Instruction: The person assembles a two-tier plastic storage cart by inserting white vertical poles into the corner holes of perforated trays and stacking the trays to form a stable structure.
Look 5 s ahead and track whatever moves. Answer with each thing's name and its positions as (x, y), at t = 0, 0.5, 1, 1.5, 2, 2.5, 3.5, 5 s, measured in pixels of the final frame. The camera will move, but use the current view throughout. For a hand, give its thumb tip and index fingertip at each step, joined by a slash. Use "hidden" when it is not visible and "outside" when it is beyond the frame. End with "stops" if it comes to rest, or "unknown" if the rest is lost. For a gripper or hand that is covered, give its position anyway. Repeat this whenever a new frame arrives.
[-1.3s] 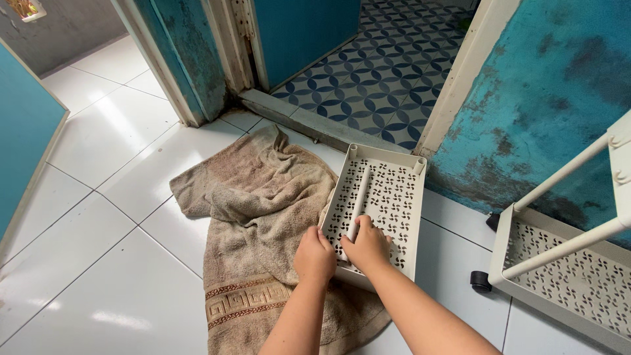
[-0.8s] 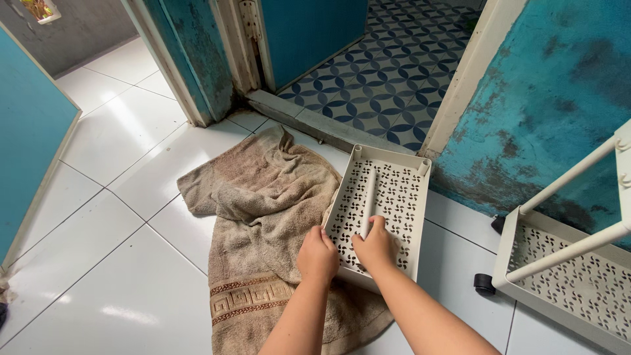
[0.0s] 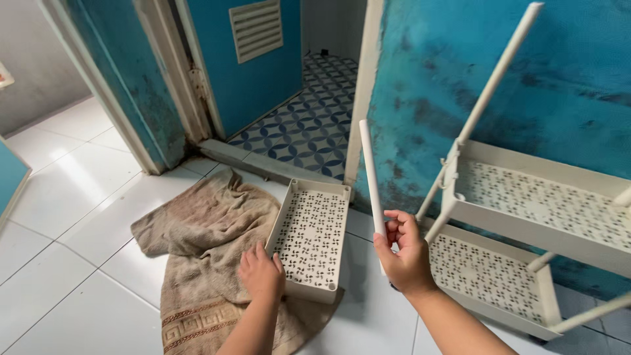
white plastic pole: (376, 197) (584, 150) outside (534, 118) (500, 123) (493, 120) (494, 123) (489, 121)
left hand: (276, 254)/(259, 242) (413, 203)/(400, 183) (485, 206)/(442, 169) (476, 203)/(441, 169) (477, 206)/(450, 171) (478, 208)/(455, 173) (474, 210)/(447, 178) (358, 232)/(329, 208)
right hand: (376, 236)/(385, 215) (569, 219)/(572, 177) (623, 209)/(619, 204) (475, 132)/(487, 153) (455, 141)/(465, 162) (450, 140)/(467, 155) (448, 142)/(466, 163) (389, 228)/(411, 208)

